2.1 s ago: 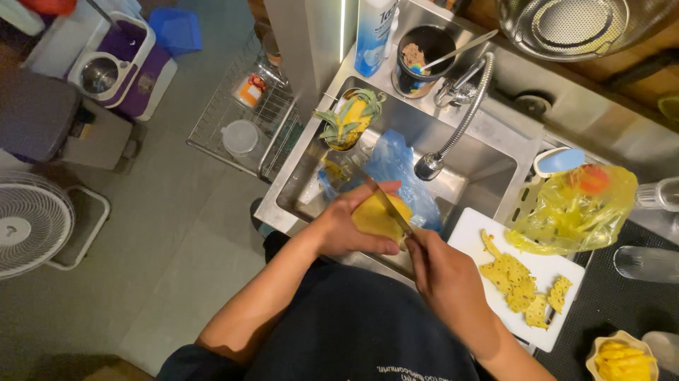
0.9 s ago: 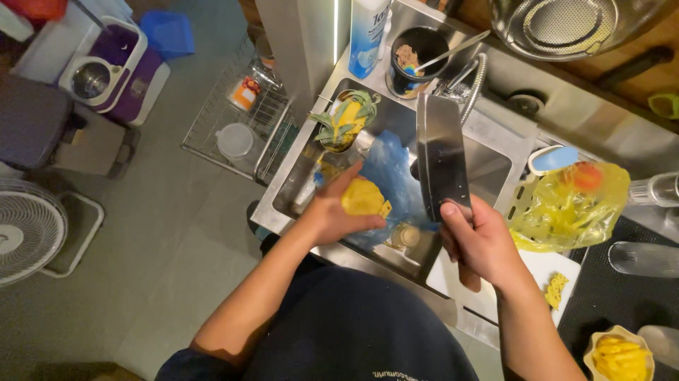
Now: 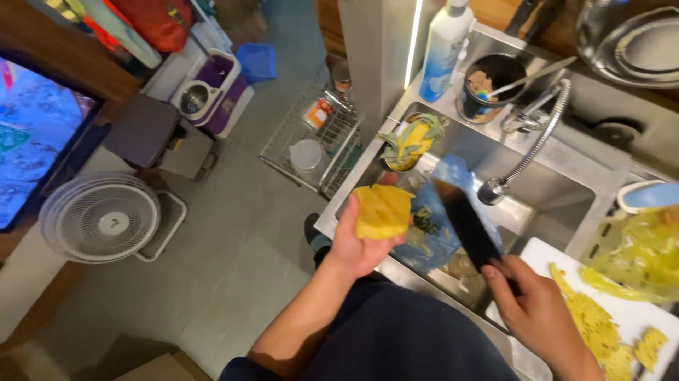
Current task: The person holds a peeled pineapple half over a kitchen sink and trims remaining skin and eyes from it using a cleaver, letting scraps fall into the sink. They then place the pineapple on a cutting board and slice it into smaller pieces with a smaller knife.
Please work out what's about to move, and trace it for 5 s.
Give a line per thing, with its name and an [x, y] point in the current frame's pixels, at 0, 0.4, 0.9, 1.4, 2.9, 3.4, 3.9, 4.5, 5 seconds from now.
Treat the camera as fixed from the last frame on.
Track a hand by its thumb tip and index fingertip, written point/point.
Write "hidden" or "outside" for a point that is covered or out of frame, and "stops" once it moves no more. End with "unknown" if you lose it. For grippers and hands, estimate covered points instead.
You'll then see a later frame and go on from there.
large kitchen knife: [470, 230] [491, 247] [478, 273] [445, 319] [571, 334] [512, 315] [571, 368] [589, 359] outside
peeled pineapple piece: [382, 212] [398, 243] [388, 242] [354, 224] [414, 246] [418, 238] [415, 245] [531, 324] [600, 352]
pile of pineapple trimmings: [592, 321] [592, 321] [592, 321] [592, 321] [563, 304] hidden hidden hidden hidden
small pineapple peel strip: [649, 347] [649, 347] [649, 347] [649, 347] [649, 347] [649, 347] [620, 359] hidden hidden
left hand: [349, 194]/[393, 177] [382, 230]/[396, 201] [397, 276]/[379, 176] [349, 218]/[367, 183] [391, 214]/[412, 226] [398, 208]/[414, 221] [396, 218]/[411, 227] [524, 299]/[512, 291] [593, 337]/[566, 310]
right hand: [489, 269]/[494, 275] [510, 289]/[519, 293] [495, 327]/[502, 333] [439, 373]/[444, 379] [539, 373]/[568, 361] [501, 333]/[520, 314] outside outside outside

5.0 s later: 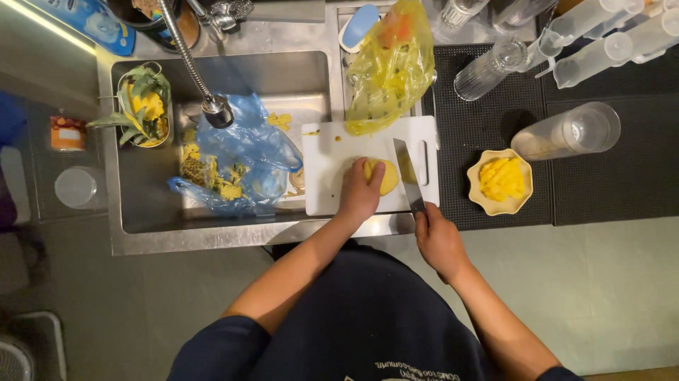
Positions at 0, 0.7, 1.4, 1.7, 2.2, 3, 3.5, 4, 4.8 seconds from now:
large kitchen knife: [410, 180] [377, 155] [374, 174] [375, 173] [371, 173] [426, 150] [406, 185] [395, 183] [382, 169]
left hand: [380, 167]/[364, 159] [232, 177]/[228, 189] [291, 176]/[279, 158] [362, 180]/[351, 165] [368, 184]/[359, 170] [370, 180]/[378, 175] [368, 173]/[356, 176] [378, 197]/[360, 166] [378, 196]/[364, 168]
right hand: [418, 214]/[420, 207] [392, 194]/[391, 196] [399, 209]/[401, 199] [397, 208]/[400, 199] [394, 207]/[396, 203] [434, 182]/[439, 185] [420, 216]/[428, 218] [417, 217]/[426, 219] [409, 201]/[411, 198]

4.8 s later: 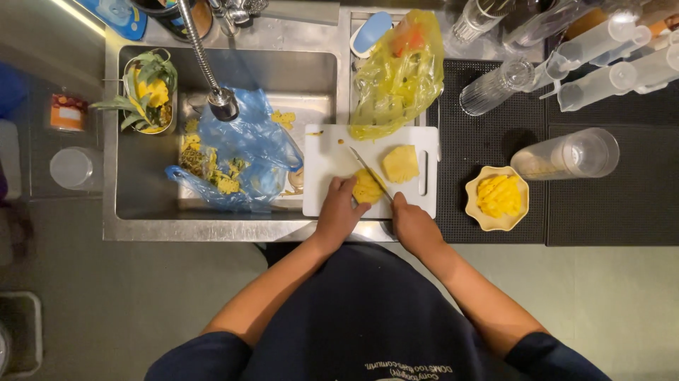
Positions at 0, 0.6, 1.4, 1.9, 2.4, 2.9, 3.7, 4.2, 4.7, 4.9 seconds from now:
right hand: [399, 211]/[402, 208] [394, 206]/[399, 204] [396, 218]/[403, 218] [389, 205]/[396, 206] [387, 211]/[391, 207] [390, 225]/[399, 227] [382, 209]/[393, 206] [383, 212]/[386, 194] [391, 214]/[393, 197] [392, 215]/[394, 202]

